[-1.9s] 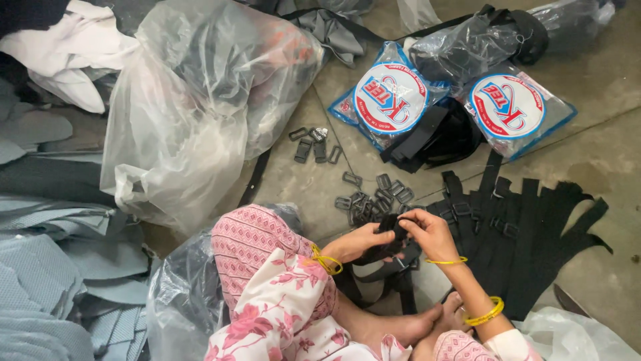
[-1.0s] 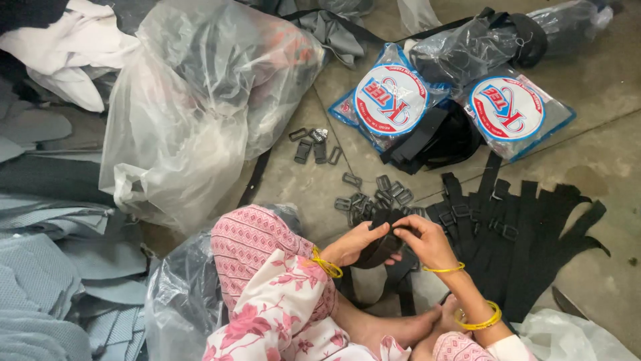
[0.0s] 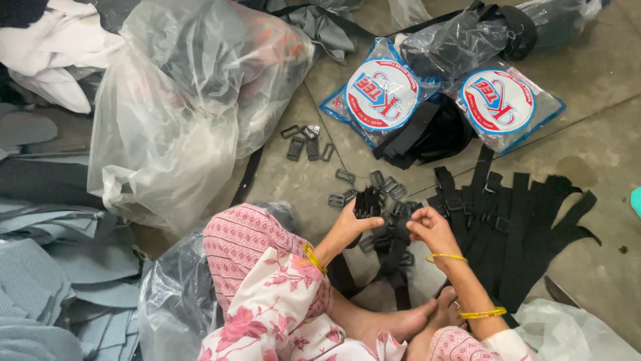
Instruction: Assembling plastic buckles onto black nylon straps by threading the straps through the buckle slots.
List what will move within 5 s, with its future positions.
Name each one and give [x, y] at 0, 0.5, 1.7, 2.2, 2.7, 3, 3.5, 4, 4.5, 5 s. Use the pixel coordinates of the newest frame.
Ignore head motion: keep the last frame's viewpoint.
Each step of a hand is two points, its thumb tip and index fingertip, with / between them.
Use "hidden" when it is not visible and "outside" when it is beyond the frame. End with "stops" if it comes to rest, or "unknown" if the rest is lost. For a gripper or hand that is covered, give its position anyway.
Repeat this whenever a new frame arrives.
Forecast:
bundle of black straps with buckles: [367, 209] [365, 214] [382, 232] [308, 190] [349, 188] [368, 205] [381, 231] [399, 241] [375, 261] [350, 252]
pile of black plastic buckles: [389, 206] [389, 206] [389, 206] [395, 215] [422, 196] [416, 198] stops
left hand: [382, 221]/[377, 201] [381, 227]/[378, 207] [406, 234]/[402, 207] [298, 185]/[292, 166] [318, 192]/[314, 177] [360, 221]/[359, 201] [383, 228]/[386, 219] [401, 234]/[395, 212] [368, 202]/[376, 189] [335, 201]/[324, 192]
right hand: [410, 224]/[415, 220] [403, 206]/[406, 203] [413, 209]/[412, 204] [334, 257]/[327, 228] [383, 218]/[381, 199] [447, 205]/[450, 198] [469, 209]/[475, 204] [408, 233]/[412, 223] [374, 293]/[367, 279] [363, 284]/[359, 270]

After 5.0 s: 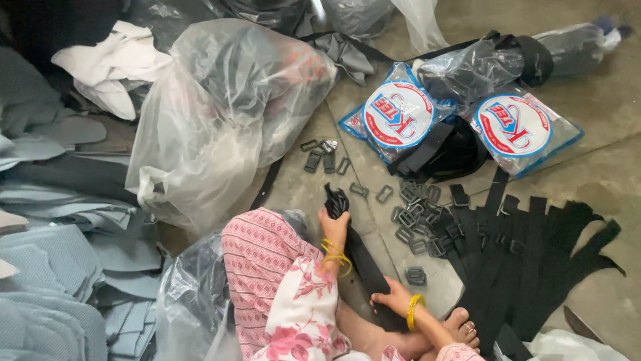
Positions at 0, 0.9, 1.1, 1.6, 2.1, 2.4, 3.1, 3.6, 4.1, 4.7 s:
bundle of black straps with buckles: hidden hidden [468, 247] [459, 237] [411, 261] [413, 263] [419, 267] [422, 267] [426, 262] [415, 258]
left hand: [346, 212]/[336, 204] [347, 208]/[330, 185] [373, 214]/[365, 190] [426, 240]/[427, 231] [412, 229]/[417, 221] [413, 231]/[418, 234] [413, 226]/[423, 233] [426, 231]/[429, 227] [420, 226]/[433, 231] [419, 221]/[421, 227]
right hand: [371, 296]/[368, 282] [411, 265]/[422, 261] [459, 233]/[464, 231] [456, 227]/[459, 221] [464, 244]/[464, 240] [503, 244]/[528, 244] [478, 233]/[474, 233] [499, 231]/[519, 229] [426, 247]/[432, 227] [477, 228]/[493, 219]

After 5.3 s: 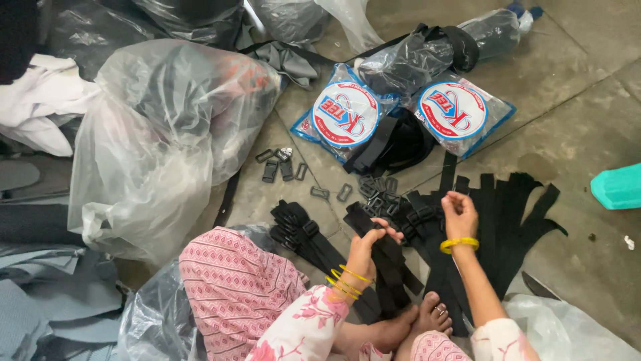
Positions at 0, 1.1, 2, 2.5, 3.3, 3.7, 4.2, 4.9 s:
bundle of black straps with buckles: [384, 253] [391, 246] [397, 246] [324, 254] [338, 255] [325, 251] stops
bundle of black straps with buckles: hidden hidden hidden hidden hidden [456, 241] [462, 247] [379, 242]
left hand: [381, 230]/[384, 224] [402, 228]/[400, 227] [382, 218]/[402, 220] [280, 214]/[290, 206] [316, 218]/[318, 203] [346, 222]/[348, 209] [396, 233]/[400, 223] [363, 213]/[377, 211]
right hand: [444, 199]/[449, 194] [405, 247]/[416, 232] [392, 255]/[410, 218] [353, 293]/[348, 282] [396, 239]/[402, 234] [452, 220]/[466, 210] [456, 227]/[468, 219] [393, 253]/[403, 222]

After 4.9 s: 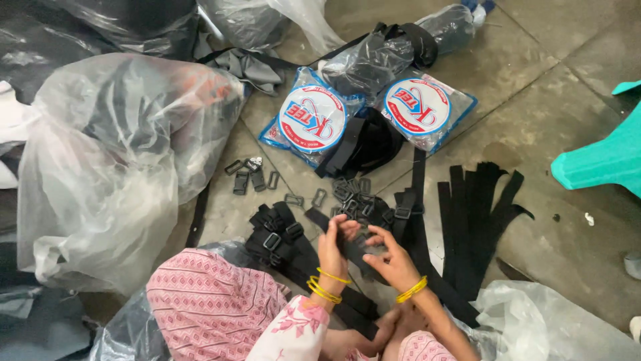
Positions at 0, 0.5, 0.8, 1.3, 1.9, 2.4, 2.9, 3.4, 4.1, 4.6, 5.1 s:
bundle of black straps with buckles: [353, 249] [345, 254] [362, 248] [345, 254] [356, 258] [344, 258] [348, 255] [350, 245] [322, 246] [350, 256] [345, 247]
left hand: [334, 221]/[348, 218] [334, 220]/[350, 229] [345, 223]/[362, 224] [336, 223]/[348, 232] [353, 226]/[361, 223] [328, 224]/[355, 232] [339, 220]/[360, 228] [358, 224]/[368, 228] [349, 232]/[331, 218] [330, 216]/[348, 214] [344, 222]/[353, 217]
right hand: [367, 258]/[374, 226] [402, 215]/[410, 205] [369, 240]/[371, 227] [401, 213]/[417, 199] [357, 249]/[358, 231] [403, 215]/[411, 203] [405, 210]/[415, 206] [369, 232]/[369, 226] [386, 227]/[399, 215] [375, 226]/[369, 213] [356, 250]/[367, 213]

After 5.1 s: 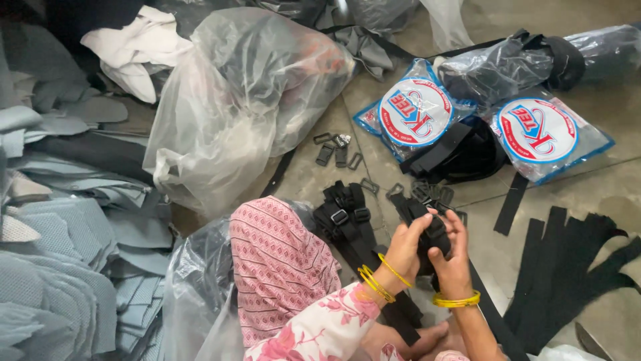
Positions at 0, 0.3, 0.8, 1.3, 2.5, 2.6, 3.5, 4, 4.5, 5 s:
bundle of black straps with buckles: [431, 239] [382, 246] [367, 238] [401, 247] [371, 228] stops
black strap with buckle: [493, 316] [493, 316] [493, 316] [493, 316] [392, 252] [374, 250] [368, 235] stops
black nylon strap: hidden hidden [535, 266] [535, 266] [535, 266] [535, 266] [541, 266] [508, 266] [490, 278] [460, 271]
black plastic buckle: hidden hidden [422, 271] [422, 271] [422, 271] [422, 271] [422, 271] [422, 269] [424, 265] [438, 254]
left hand: [427, 217]/[437, 215] [347, 189]/[360, 182] [323, 200]/[325, 192] [376, 230]/[382, 221] [367, 204]/[362, 209] [340, 194]/[333, 195] [421, 255]/[426, 250] [419, 257]/[421, 252] [418, 256]/[423, 249] [434, 249]/[436, 245]
right hand: [430, 248]/[452, 216] [393, 287]/[390, 280] [373, 283]/[384, 265] [379, 283]/[388, 278] [399, 273]/[400, 258] [388, 281]/[388, 264] [534, 253]/[551, 250] [523, 274]/[524, 269] [457, 255]/[467, 240] [459, 256]/[457, 251]

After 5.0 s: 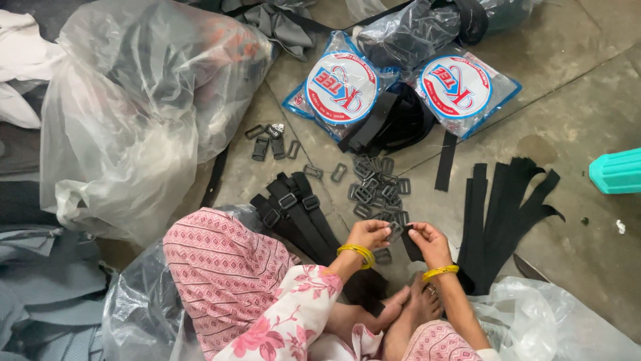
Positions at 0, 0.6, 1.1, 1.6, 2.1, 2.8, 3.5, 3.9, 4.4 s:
black nylon strap: [415, 247] [407, 254] [399, 249] [404, 251] [402, 243] [336, 240] [332, 243] [312, 235] [312, 235]
black plastic buckle: [394, 233] [394, 240] [394, 239] [397, 241] [396, 234] [305, 200] [299, 194] [285, 200] [285, 200]
black nylon strap: hidden hidden hidden hidden hidden [476, 226] [476, 226] [482, 220] [492, 205]
left hand: [389, 230]/[390, 225] [391, 232]/[392, 233] [393, 235]/[393, 236] [392, 239]/[398, 236] [387, 224]/[388, 222] [277, 181]/[281, 178] [302, 188]/[302, 178] [380, 256]/[383, 250] [384, 255]/[385, 255]
right hand: [412, 232]/[409, 227] [408, 236]/[408, 224] [396, 242]/[396, 237] [405, 239]/[411, 234] [386, 243]/[394, 224] [366, 269]/[362, 243] [439, 216]/[444, 211] [468, 213]/[480, 211] [477, 213]/[490, 213]

